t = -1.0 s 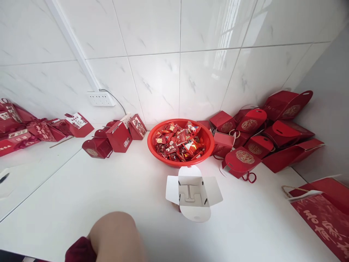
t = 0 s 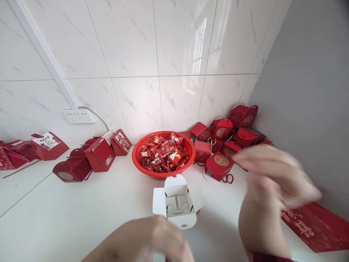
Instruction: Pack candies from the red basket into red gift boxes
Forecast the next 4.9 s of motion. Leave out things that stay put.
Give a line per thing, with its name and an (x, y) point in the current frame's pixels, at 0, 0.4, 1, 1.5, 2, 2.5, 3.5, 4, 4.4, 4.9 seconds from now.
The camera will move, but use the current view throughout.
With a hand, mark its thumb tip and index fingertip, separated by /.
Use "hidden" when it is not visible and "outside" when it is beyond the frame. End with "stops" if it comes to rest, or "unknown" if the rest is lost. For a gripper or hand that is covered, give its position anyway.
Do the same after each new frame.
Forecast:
small red gift box with rope handle: (179, 204) (181, 204) (178, 201) (178, 201) (178, 201) (178, 201) (178, 201) (181, 204) (184, 210) (180, 207)
dark red candy packet with white print: hidden hidden hidden hidden hidden hidden hidden (180, 190) (181, 213) (176, 215)
left hand: outside (178, 218)/(182, 188) (158, 163)/(158, 161) (158, 173)/(160, 174) (157, 173)/(159, 175) (158, 174)/(160, 176) (159, 173)/(162, 169) (171, 184)/(173, 176) (184, 229)/(177, 185) (178, 231)/(167, 183)
right hand: (226, 159)/(219, 152) (188, 152)/(186, 155) (180, 159)/(173, 160) (180, 164)/(175, 170) (179, 153)/(173, 150) (176, 166)/(173, 159) (174, 160)/(175, 158) (184, 188)/(181, 193) (187, 207)/(189, 214) (186, 213)/(187, 222)

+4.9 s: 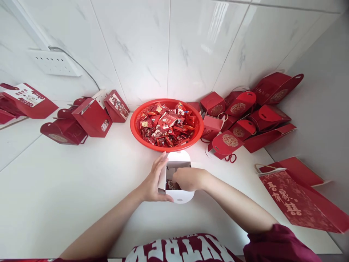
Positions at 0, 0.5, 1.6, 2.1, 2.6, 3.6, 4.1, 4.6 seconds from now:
small orange-red candy packet: hidden hidden hidden (180, 148) (178, 172) stops
left hand: (174, 203)/(168, 160) (169, 196)/(168, 160) (169, 197)/(166, 158) (169, 196)/(166, 158) (170, 195)/(167, 158) (139, 110)/(143, 107) (142, 116)/(145, 113) (151, 121)/(151, 118)
right hand: (183, 186)/(183, 193) (180, 133)/(171, 137) (169, 128)/(168, 129) (182, 149)/(184, 144) (188, 152)/(185, 154) (181, 131)/(181, 135) stops

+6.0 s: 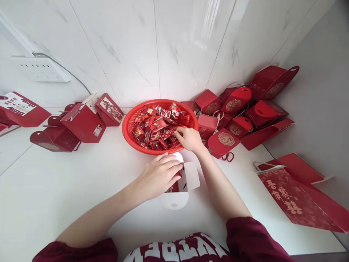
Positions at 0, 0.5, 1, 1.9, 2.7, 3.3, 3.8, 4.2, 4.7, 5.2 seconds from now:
small red gift box with rope handle: (176, 182) (176, 182) (172, 181) (171, 178) (171, 186) (165, 183) (159, 180) (156, 183) (87, 183) (69, 173)
left hand: (180, 173)/(183, 170) (134, 169)/(140, 167) (153, 192)/(154, 171) (160, 193)/(163, 177) (158, 196)/(158, 167) (149, 179)/(159, 169) (156, 189)/(166, 172) (160, 198)/(167, 178) (100, 188)/(100, 170) unknown
right hand: (176, 132)/(177, 138) (193, 147)/(187, 144) (206, 189)/(195, 167) (184, 180)/(184, 161) (181, 191)/(174, 179) (174, 198)/(168, 178) (174, 196)/(166, 186) (176, 195)/(164, 188) (177, 194)/(168, 192) (177, 192)/(168, 192)

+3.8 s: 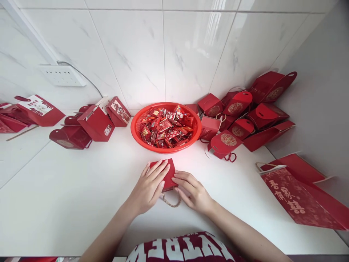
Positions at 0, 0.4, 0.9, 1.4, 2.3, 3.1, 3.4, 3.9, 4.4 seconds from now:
small red gift box with rope handle: (165, 175) (162, 177) (99, 176) (82, 167) (60, 154) (63, 155) (63, 153) (60, 155) (48, 156)
left hand: (162, 183)/(171, 167) (166, 191)/(172, 173) (111, 181)/(112, 165) unknown
right hand: (178, 190)/(172, 179) (181, 188)/(170, 181) (182, 189)/(173, 186) (182, 187)/(173, 187) (182, 186)/(173, 186) (182, 186)/(173, 185) (181, 186)/(172, 185) (181, 187)/(172, 186) (181, 184)/(173, 181)

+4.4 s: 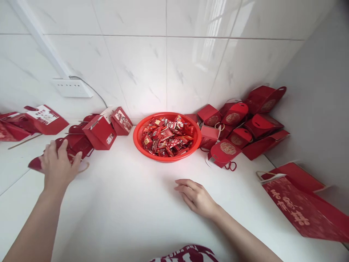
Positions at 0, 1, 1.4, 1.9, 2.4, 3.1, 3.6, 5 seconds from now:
red floral gift bag with gold characters: (301, 209) (296, 200) (278, 158) (200, 175) (174, 188) (168, 172) (168, 176) (171, 175)
left hand: (84, 153)/(68, 141) (180, 187)/(187, 175) (179, 189)/(187, 176) (165, 171)/(168, 172) (161, 181)/(170, 174) (163, 174)/(169, 171) (160, 173)/(170, 159) (159, 172)/(153, 177)
right hand: (184, 193)/(175, 190) (312, 204)/(310, 203) (282, 171)/(286, 177) (220, 187)/(220, 190) (190, 189)/(191, 184) (176, 174)/(172, 172) (177, 168)/(168, 168) (189, 173)/(192, 178)

